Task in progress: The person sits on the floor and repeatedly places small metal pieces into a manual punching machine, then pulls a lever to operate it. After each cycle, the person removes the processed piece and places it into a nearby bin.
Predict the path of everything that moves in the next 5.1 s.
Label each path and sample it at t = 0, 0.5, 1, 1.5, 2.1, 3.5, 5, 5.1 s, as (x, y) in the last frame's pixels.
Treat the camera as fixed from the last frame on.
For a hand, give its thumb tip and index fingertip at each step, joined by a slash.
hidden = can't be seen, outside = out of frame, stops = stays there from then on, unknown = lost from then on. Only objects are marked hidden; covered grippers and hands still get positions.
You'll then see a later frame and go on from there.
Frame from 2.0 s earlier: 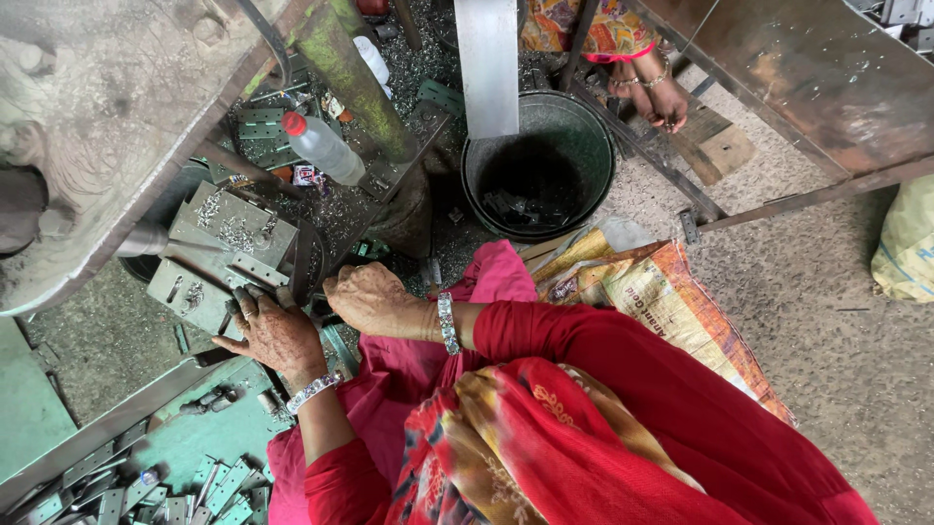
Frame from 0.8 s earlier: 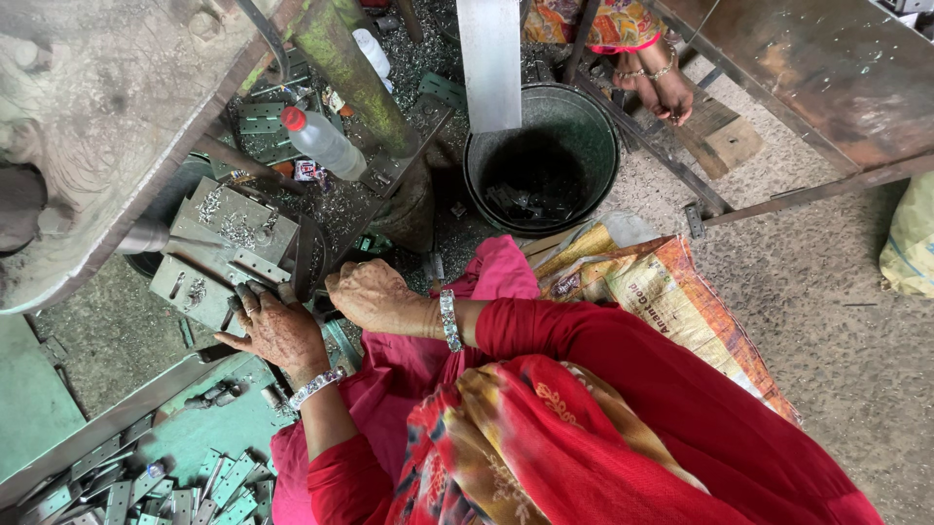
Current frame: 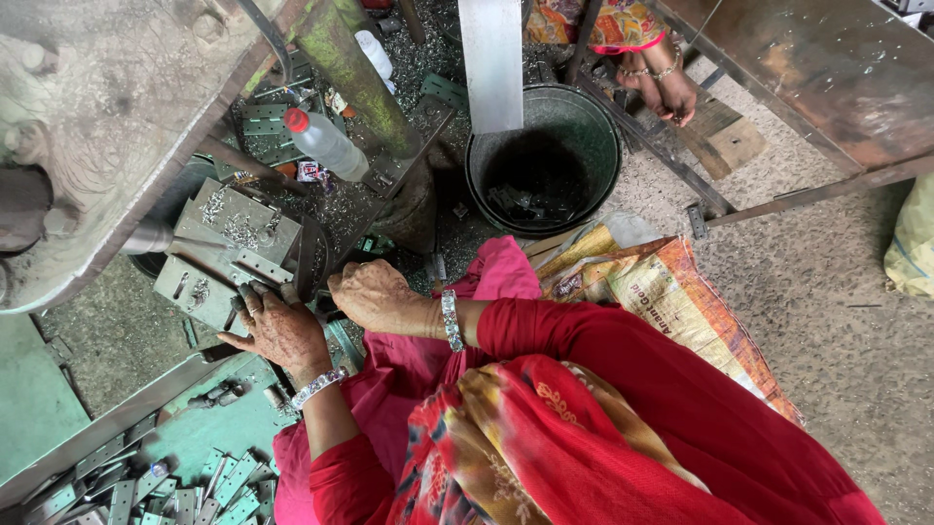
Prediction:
steel hinge with holes: (261, 268) (262, 268) (262, 269) (262, 268) (261, 268) (264, 269) (251, 293) (254, 291)
left hand: (284, 289)/(262, 289) (285, 289)/(261, 289) (285, 289)/(262, 289) (285, 289)/(264, 290) (285, 290)/(262, 288) (287, 290)/(264, 289) (277, 304)/(248, 307) (276, 302)/(251, 307)
right hand: (352, 297)/(351, 284) (353, 299)/(351, 284) (353, 299)/(352, 284) (354, 298)/(351, 284) (353, 296)/(352, 283) (355, 297)/(353, 282) (365, 337)/(344, 308) (367, 337)/(347, 306)

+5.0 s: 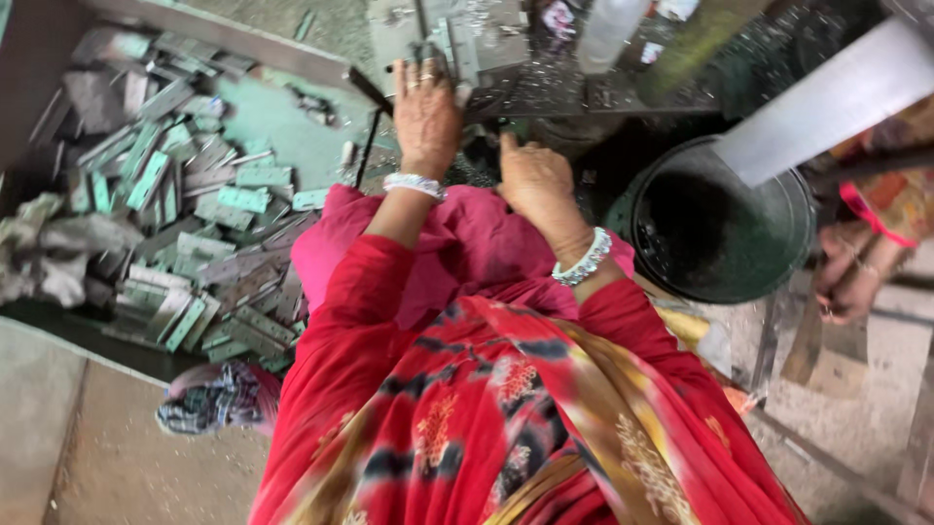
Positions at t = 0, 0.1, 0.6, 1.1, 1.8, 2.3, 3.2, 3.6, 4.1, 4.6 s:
metal crank lever with dark grip: (490, 141) (487, 140) (493, 160) (493, 168) (492, 159) (493, 182) (511, 154) (513, 155) (513, 148) (513, 146)
steel hinge with holes: (458, 50) (461, 50) (445, 33) (442, 29) (444, 32) (436, 18) hidden hidden hidden hidden
left hand: (467, 83)/(441, 59) (467, 81)/(442, 62) (456, 71)/(435, 53) (453, 61)/(433, 36) (442, 64)/(426, 37) (438, 59)/(424, 29) (341, 206)/(289, 194) (336, 214)/(297, 204) (327, 225)/(313, 195) (331, 209)/(323, 201)
right hand: (499, 186)/(511, 146) (500, 187)/(514, 147) (504, 212)/(519, 169) (500, 207)/(521, 166) (504, 214)/(523, 179) (503, 222)/(524, 191) (519, 176)/(544, 160) (519, 169)/(547, 154) (518, 164)/(549, 153) (521, 161)/(550, 149)

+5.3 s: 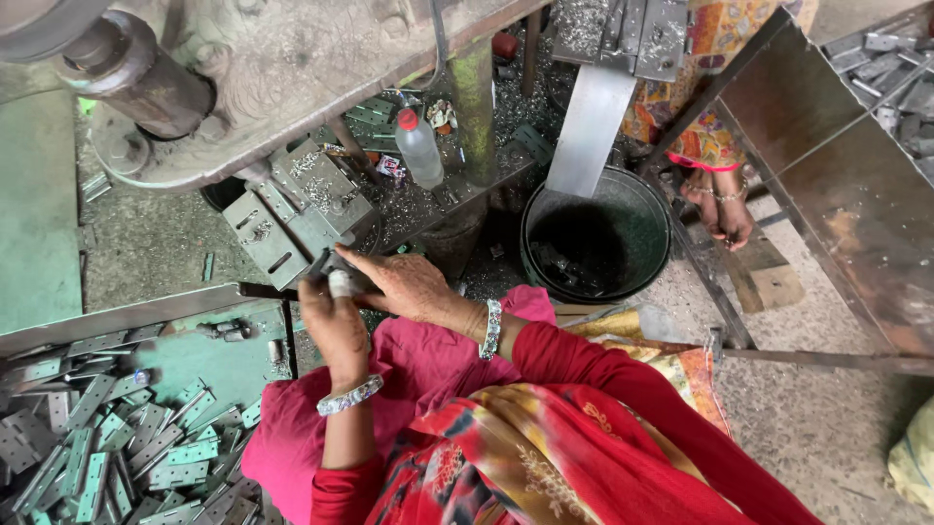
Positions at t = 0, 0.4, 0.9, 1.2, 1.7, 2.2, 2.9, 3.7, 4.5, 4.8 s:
steel hinge with holes: (327, 268) (330, 272) (329, 268) (330, 268) (311, 272) (307, 281) (310, 282) (327, 291) (343, 269) (312, 237)
left hand: (339, 277)/(329, 264) (339, 275)/(324, 267) (346, 275)/(334, 263) (352, 270)/(335, 258) (333, 278)/(314, 269) (326, 283)/(307, 274) (270, 304)/(282, 299) (318, 281)/(314, 293) (324, 265)/(315, 266) (330, 249)/(303, 238)
right hand: (354, 305)/(334, 244) (355, 287)/(338, 250) (357, 280)/(344, 256) (362, 278)/(348, 256) (357, 300)/(346, 257) (344, 307)/(345, 310) (318, 288)/(323, 296) (345, 302)/(341, 295) (388, 279)/(385, 248) (400, 309)/(398, 277)

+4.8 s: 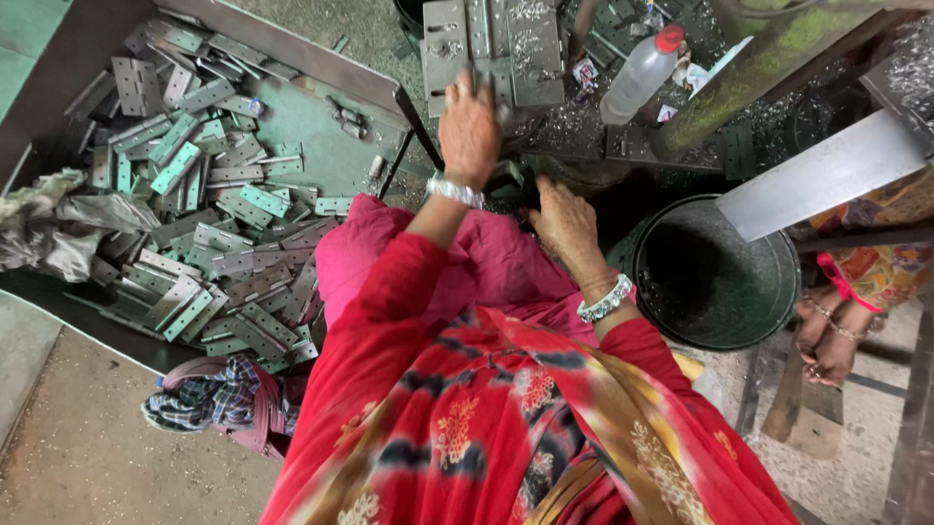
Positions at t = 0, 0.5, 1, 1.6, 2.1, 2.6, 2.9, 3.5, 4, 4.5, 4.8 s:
metal crank lever with dark grip: (515, 174) (523, 168) (523, 185) (517, 195) (516, 189) (512, 173) (520, 166) (522, 161) (521, 161) (508, 163) (501, 167)
steel hinge with holes: (495, 88) (500, 57) (500, 51) (493, 44) (493, 32) (496, 67) (480, 37) (487, 77) stops
left hand: (503, 111)/(486, 83) (499, 99)/(492, 87) (504, 90)/(494, 65) (488, 104)/(482, 68) (482, 66)/(479, 44) (488, 107)/(475, 83) (499, 73)/(485, 71) (493, 100)/(476, 78) (492, 101)/(473, 76) (470, 107)/(469, 92) (490, 98)/(469, 70)
right hand: (526, 213)/(543, 182) (532, 222)/(551, 186) (524, 228)/(554, 206) (516, 235)/(545, 206) (517, 235)/(544, 216) (518, 207)/(534, 202) (525, 187)/(530, 189) (523, 195)/(533, 158) (511, 201)/(531, 165) (520, 200)/(531, 179) (512, 216)/(530, 178)

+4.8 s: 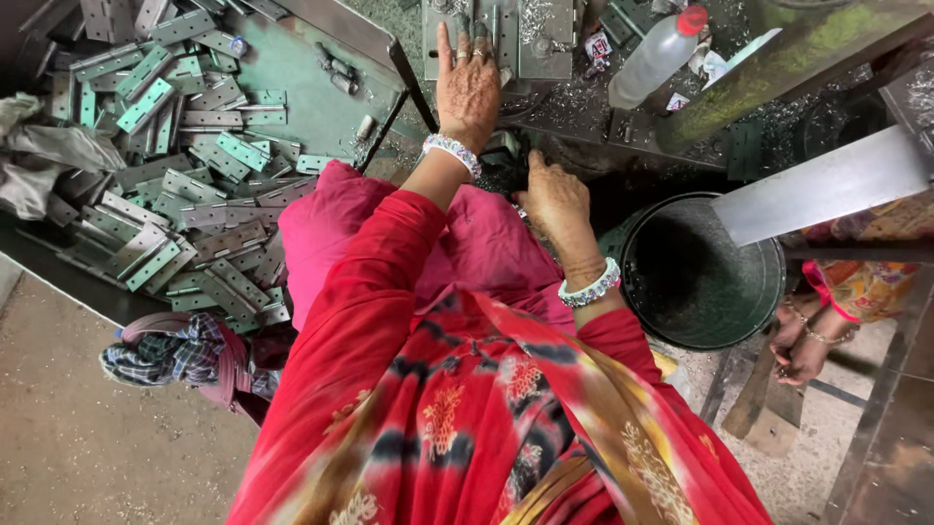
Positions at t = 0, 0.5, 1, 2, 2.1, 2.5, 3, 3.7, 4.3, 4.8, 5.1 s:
metal crank lever with dark grip: (511, 146) (514, 155) (515, 153) (515, 169) (514, 168) (512, 166) (510, 175) (515, 150) (524, 142) stops
steel hinge with holes: (499, 42) (502, 36) (502, 27) (503, 17) (502, 16) (497, 17) (495, 13) outside hidden hidden hidden
left hand: (502, 71)/(482, 39) (502, 66)/(489, 39) (496, 66)/(491, 33) (496, 60)/(487, 29) (495, 55)/(485, 25) (497, 59)/(484, 35) (491, 55)/(480, 30) (468, 57)/(472, 26) (324, 180)/(281, 154) (288, 158)/(262, 155) (295, 160)/(246, 133)
right hand: (514, 199)/(536, 161) (515, 195)/(546, 176) (519, 200)/(547, 184) (511, 206)/(542, 193) (512, 206)/(543, 190) (509, 210)/(543, 191) (511, 213)/(543, 196) (521, 193)/(546, 172) (530, 167)/(554, 164) (531, 158)/(556, 158) (528, 158)/(553, 157)

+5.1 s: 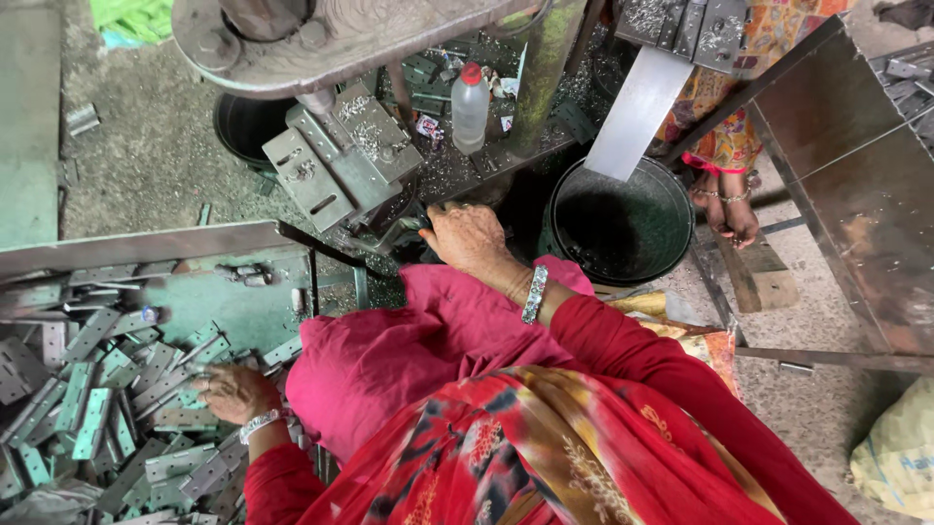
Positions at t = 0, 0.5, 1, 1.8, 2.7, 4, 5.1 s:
metal crank lever with dark grip: (404, 226) (405, 226) (383, 248) (382, 246) (402, 245) (405, 236) (411, 235)
steel hinge with holes: hidden hidden hidden (150, 334) (393, 207) (337, 185) (325, 157)
left hand: (242, 360)/(187, 368) (221, 380)/(219, 382) (206, 375)/(194, 375) (178, 341)/(180, 332) (389, 197)/(373, 190) (329, 189)/(307, 181) (345, 185)/(332, 177)
right hand: (420, 235)/(439, 221) (419, 239)/(435, 222) (412, 262)/(420, 235) (416, 248)/(427, 230) (405, 229)/(398, 199) (433, 254)/(427, 212) (448, 268)/(448, 235)

